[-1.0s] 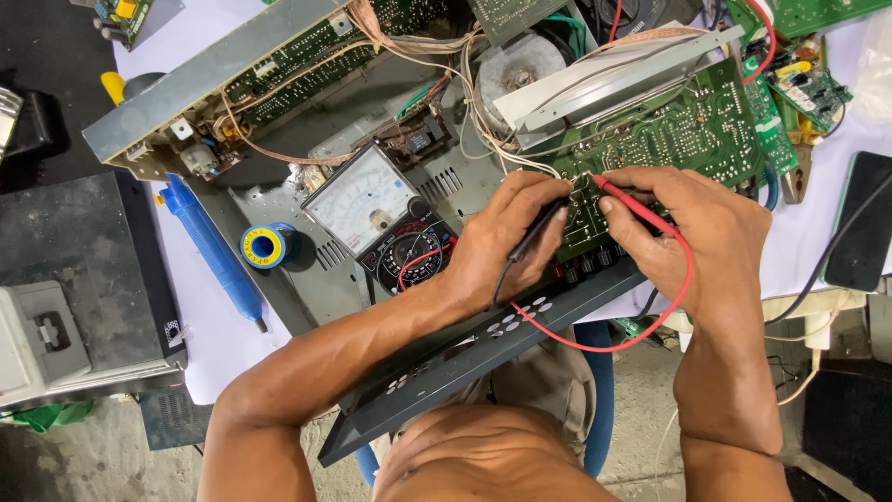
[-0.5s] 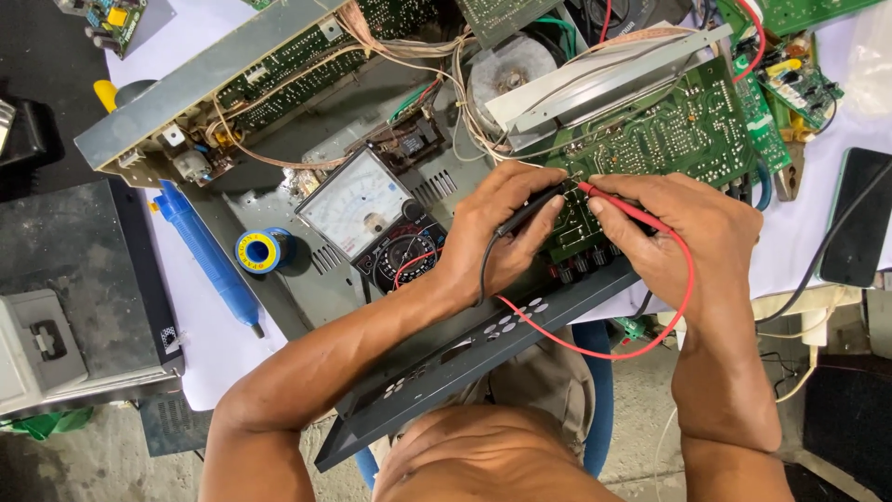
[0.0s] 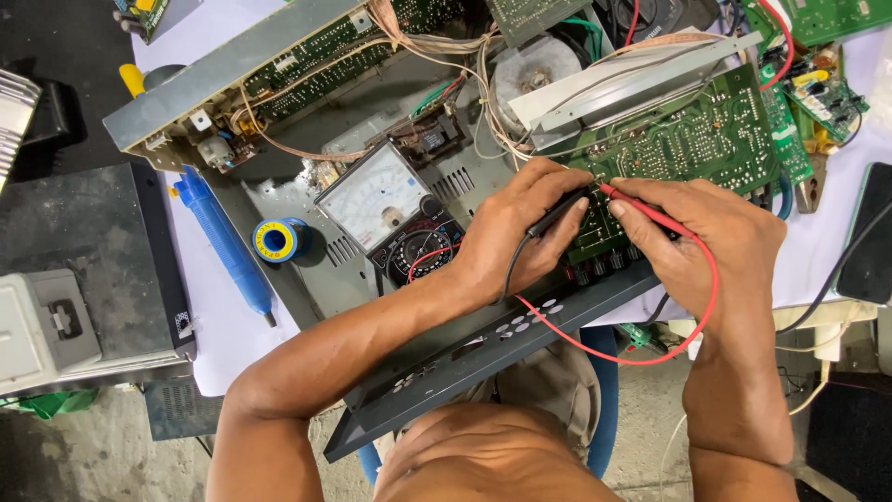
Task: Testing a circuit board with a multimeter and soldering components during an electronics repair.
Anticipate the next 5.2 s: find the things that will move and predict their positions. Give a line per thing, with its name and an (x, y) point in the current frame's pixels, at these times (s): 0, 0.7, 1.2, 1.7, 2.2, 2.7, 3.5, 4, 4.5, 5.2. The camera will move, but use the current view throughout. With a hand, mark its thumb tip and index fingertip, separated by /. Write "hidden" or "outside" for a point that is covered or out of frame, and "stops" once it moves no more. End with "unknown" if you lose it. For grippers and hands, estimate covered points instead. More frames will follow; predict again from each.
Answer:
black multimeter probe: (557, 211) (559, 211) (560, 211) (559, 211) (558, 212) (544, 221) (531, 214) (536, 212) (529, 207) (537, 204)
left hand: (585, 204)/(592, 178) (585, 203)/(593, 176) (584, 204)/(592, 175) (585, 203)/(593, 177) (585, 202)/(591, 176) (573, 211)/(581, 186) (565, 204)/(577, 183) stops
right hand: (612, 198)/(612, 189) (610, 198)/(613, 188) (611, 197)/(614, 187) (610, 196)/(613, 190) (611, 196)/(613, 189) (630, 188)/(630, 187) (627, 189)/(628, 189) (629, 188)/(629, 187) (627, 189)/(628, 189) (620, 192)/(619, 189)

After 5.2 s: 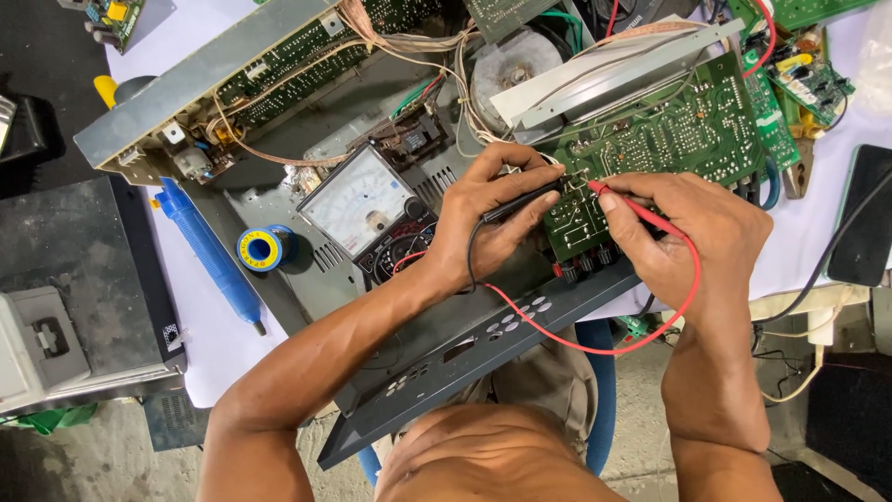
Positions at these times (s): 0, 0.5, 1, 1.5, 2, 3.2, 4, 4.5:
red multimeter probe: (629, 204) (623, 204) (624, 204) (623, 204) (623, 204) (623, 203) (624, 203) (642, 252)
black multimeter probe: (521, 202) (526, 201) (526, 202) (526, 202) (526, 202) (526, 202) (525, 202) (468, 283)
left hand: (553, 195)/(563, 170) (556, 195)/(565, 171) (555, 196)/(566, 170) (554, 196)/(566, 172) (557, 196)/(566, 172) (556, 195)/(565, 170) (556, 196)/(568, 172) (464, 269)/(506, 238)
right hand: (604, 187)/(603, 184) (595, 194)/(597, 188) (595, 193)/(599, 187) (594, 193)/(600, 187) (593, 195)/(599, 186) (596, 192)/(598, 183) (597, 193)/(600, 187) (612, 253)/(628, 230)

